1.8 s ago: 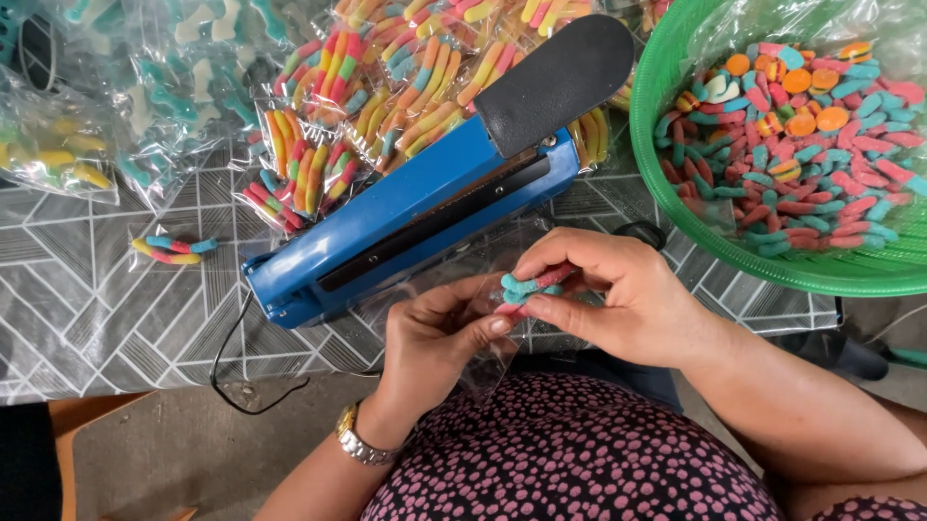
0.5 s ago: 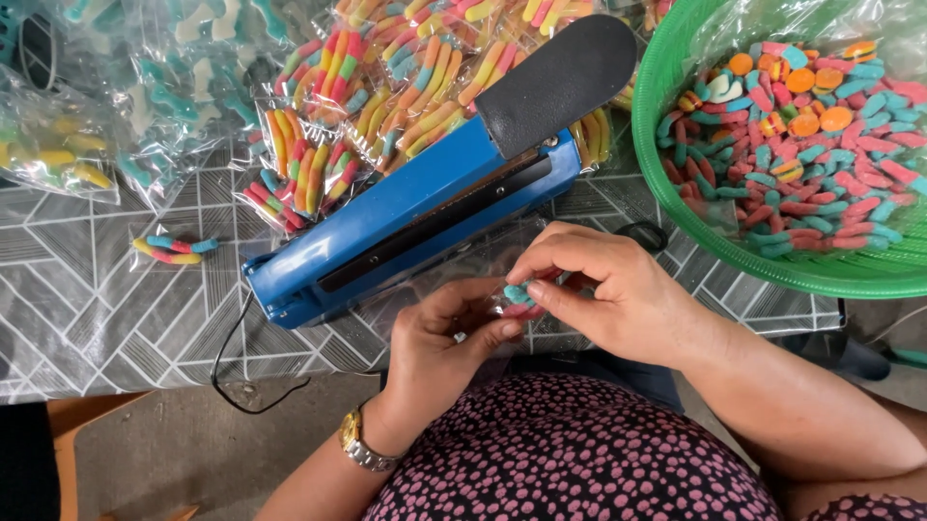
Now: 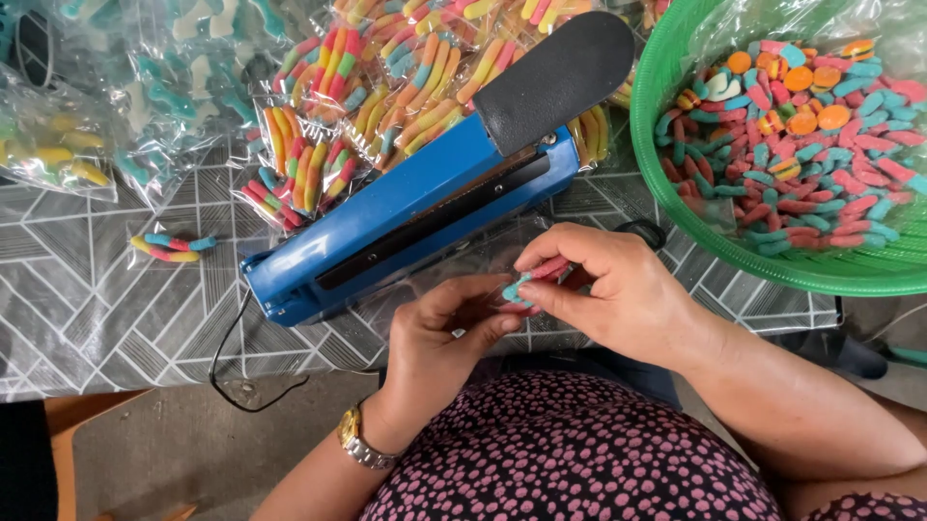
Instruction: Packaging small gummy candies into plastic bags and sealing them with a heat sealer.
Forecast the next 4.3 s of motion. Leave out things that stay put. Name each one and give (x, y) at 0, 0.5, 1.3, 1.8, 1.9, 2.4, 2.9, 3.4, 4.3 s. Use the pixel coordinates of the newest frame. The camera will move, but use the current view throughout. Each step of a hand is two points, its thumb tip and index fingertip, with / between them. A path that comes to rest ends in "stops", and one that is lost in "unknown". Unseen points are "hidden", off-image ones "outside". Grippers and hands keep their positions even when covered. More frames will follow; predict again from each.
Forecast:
small clear plastic bag: (501, 307) (505, 308) (491, 306) (494, 296) (498, 292) (488, 271) (493, 287) (498, 302) (491, 308)
bunch of pink and blue gummy worms: (527, 287) (520, 293) (495, 299) (497, 293) (501, 289) (489, 267) (492, 281) (499, 297) (487, 310)
left hand: (530, 321)/(513, 281) (519, 329)/(490, 262) (507, 325)/(466, 239) (511, 316)/(477, 235) (510, 317)/(478, 232) (488, 292)/(452, 215) (512, 316)/(468, 236) (511, 326)/(463, 234) (502, 328)/(495, 281)
right hand: (524, 288)/(514, 272) (530, 280)/(510, 265) (503, 286)/(482, 279) (512, 287)/(489, 293) (520, 271)/(493, 271) (512, 271)/(493, 253) (511, 290)/(516, 279) (497, 293)/(513, 292) (521, 309)/(527, 308)

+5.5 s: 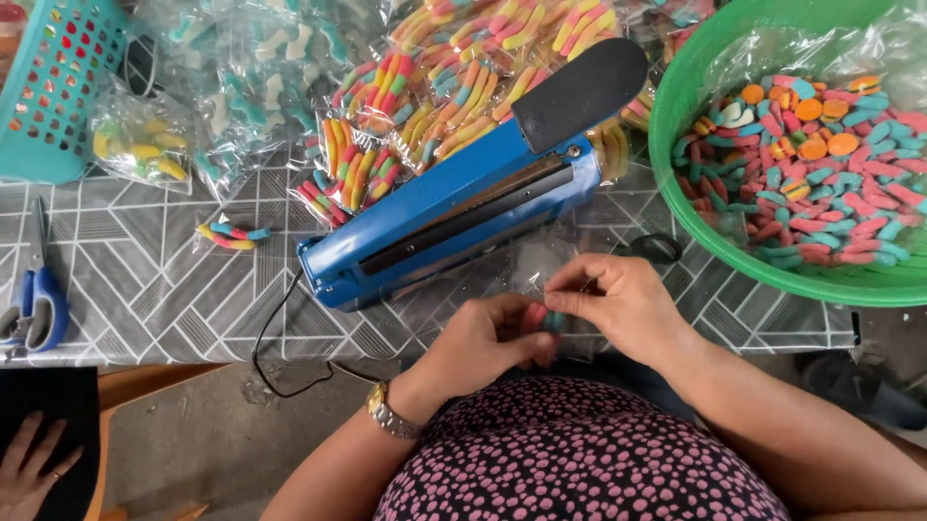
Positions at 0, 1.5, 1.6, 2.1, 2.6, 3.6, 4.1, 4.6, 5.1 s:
small clear plastic bag: (545, 287) (446, 243) (445, 242) (446, 243) (448, 246) (455, 252) stops
bunch of pink and blue gummy worms: (543, 317) (450, 250) (449, 251) (449, 250) (451, 253) stops
blue heat sealer with black handle: (461, 214) (439, 214) (438, 214) (445, 220) (447, 220) (447, 222) (448, 223) stops
left hand: (555, 340)/(552, 323) (447, 259)/(470, 265) (445, 260)/(471, 261) (446, 259)/(471, 261) (448, 259)/(472, 268) (454, 266)/(481, 273) (457, 268)/(482, 273) (463, 269)/(484, 274) (463, 267)/(477, 275)
right hand: (540, 301)/(543, 290) (399, 81)/outside (406, 92)/(456, 20) (448, 117)/(479, 56) (450, 118)/(476, 66) (452, 109)/(479, 57) (458, 117)/(475, 75) (481, 119)/(479, 111) (484, 121)/(483, 132)

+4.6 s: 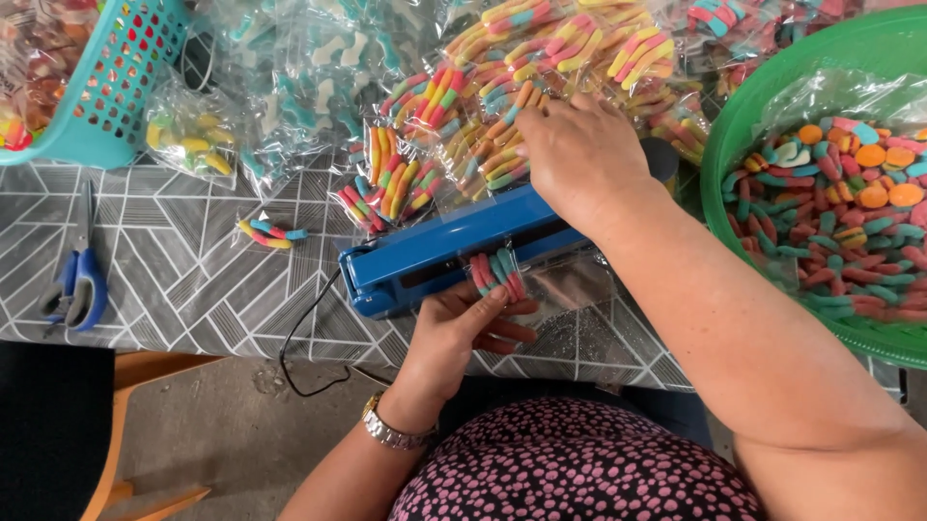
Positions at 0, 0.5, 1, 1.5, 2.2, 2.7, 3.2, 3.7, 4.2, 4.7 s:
right hand: (531, 137)/(528, 128) (535, 140)/(530, 149) (525, 139)/(531, 149) (534, 138)/(533, 149) (547, 147)/(546, 156) (540, 146)/(543, 152) (551, 145)/(539, 134) (550, 138)/(543, 143) (548, 142)/(542, 146) (548, 144)/(543, 153)

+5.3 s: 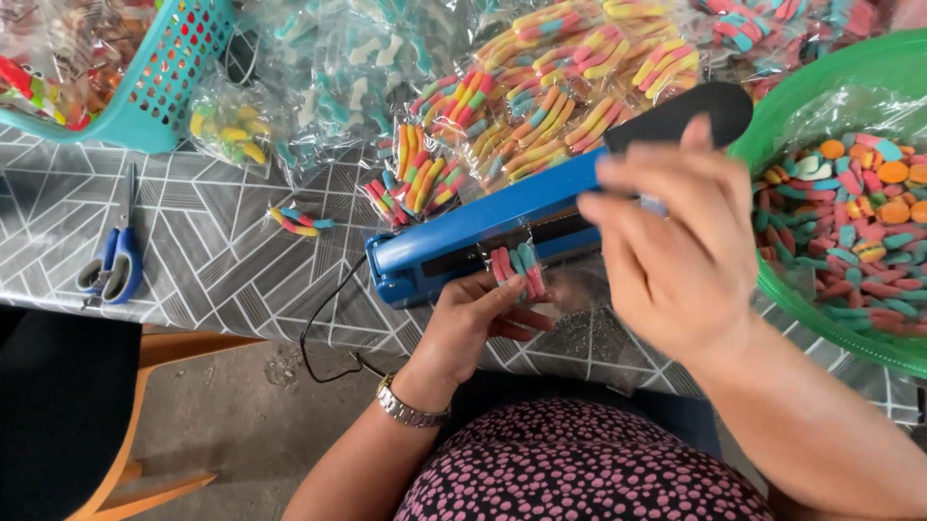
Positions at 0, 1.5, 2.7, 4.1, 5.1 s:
right hand: (596, 202)/(591, 200) (524, 261)/(480, 242) (551, 220)/(534, 176) (540, 148)/(550, 153) (535, 151)/(544, 143)

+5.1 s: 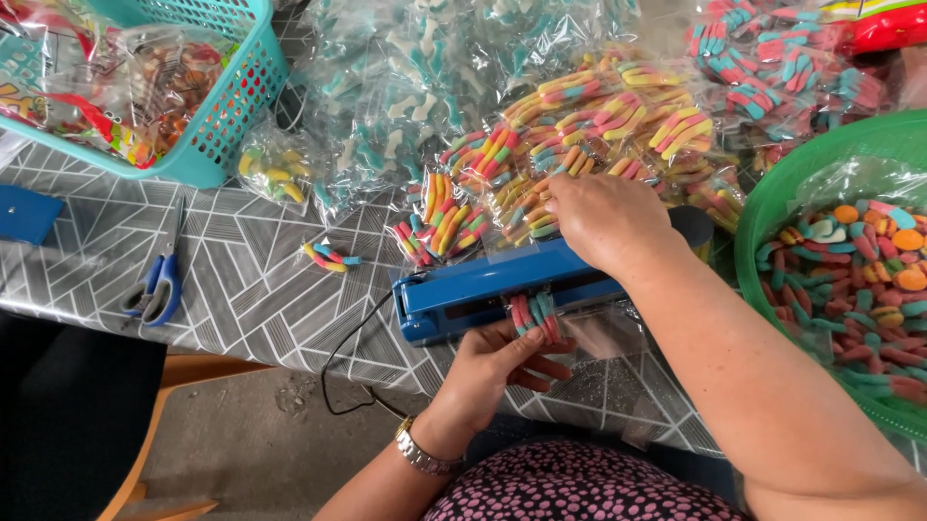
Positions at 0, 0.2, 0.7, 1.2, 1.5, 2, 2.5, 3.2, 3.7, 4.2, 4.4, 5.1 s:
left hand: (539, 328)/(562, 334) (539, 329)/(562, 335) (540, 329)/(562, 329) (542, 330)/(563, 330) (542, 329)/(563, 331) (546, 328)/(562, 329) (547, 328)/(564, 337) (536, 339)/(556, 341) (538, 339)/(555, 333) (540, 328)/(551, 307) (540, 323)/(549, 311) (533, 319)/(548, 325)
right hand: (554, 205)/(562, 197) (553, 207)/(557, 192) (554, 204)/(567, 204) (554, 201)/(567, 199) (553, 202)/(566, 200) (574, 193)/(591, 202) (599, 317)/(568, 297) (546, 326)/(530, 286) (564, 334)/(537, 284) (586, 326)/(581, 283) (592, 324)/(587, 281) (540, 280)/(550, 287)

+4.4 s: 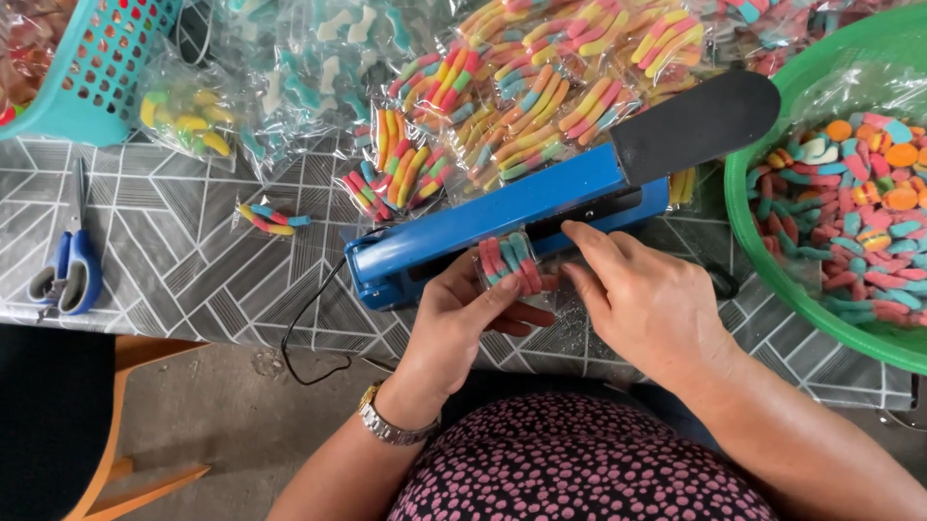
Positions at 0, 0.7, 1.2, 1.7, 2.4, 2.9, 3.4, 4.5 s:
bunch of pink and blue gummy worms: (508, 263) (509, 270) (516, 277) stops
left hand: (517, 276)/(526, 260) (509, 271)/(525, 275) (515, 279)/(529, 282) (512, 284)/(527, 281) (510, 293)/(531, 292) (514, 295)/(534, 292) (514, 296)/(532, 292) (543, 298)/(539, 293)
right hand: (573, 270)/(566, 223) (514, 225)/(525, 232) (528, 229)/(538, 226) (505, 283)/(522, 216) unknown

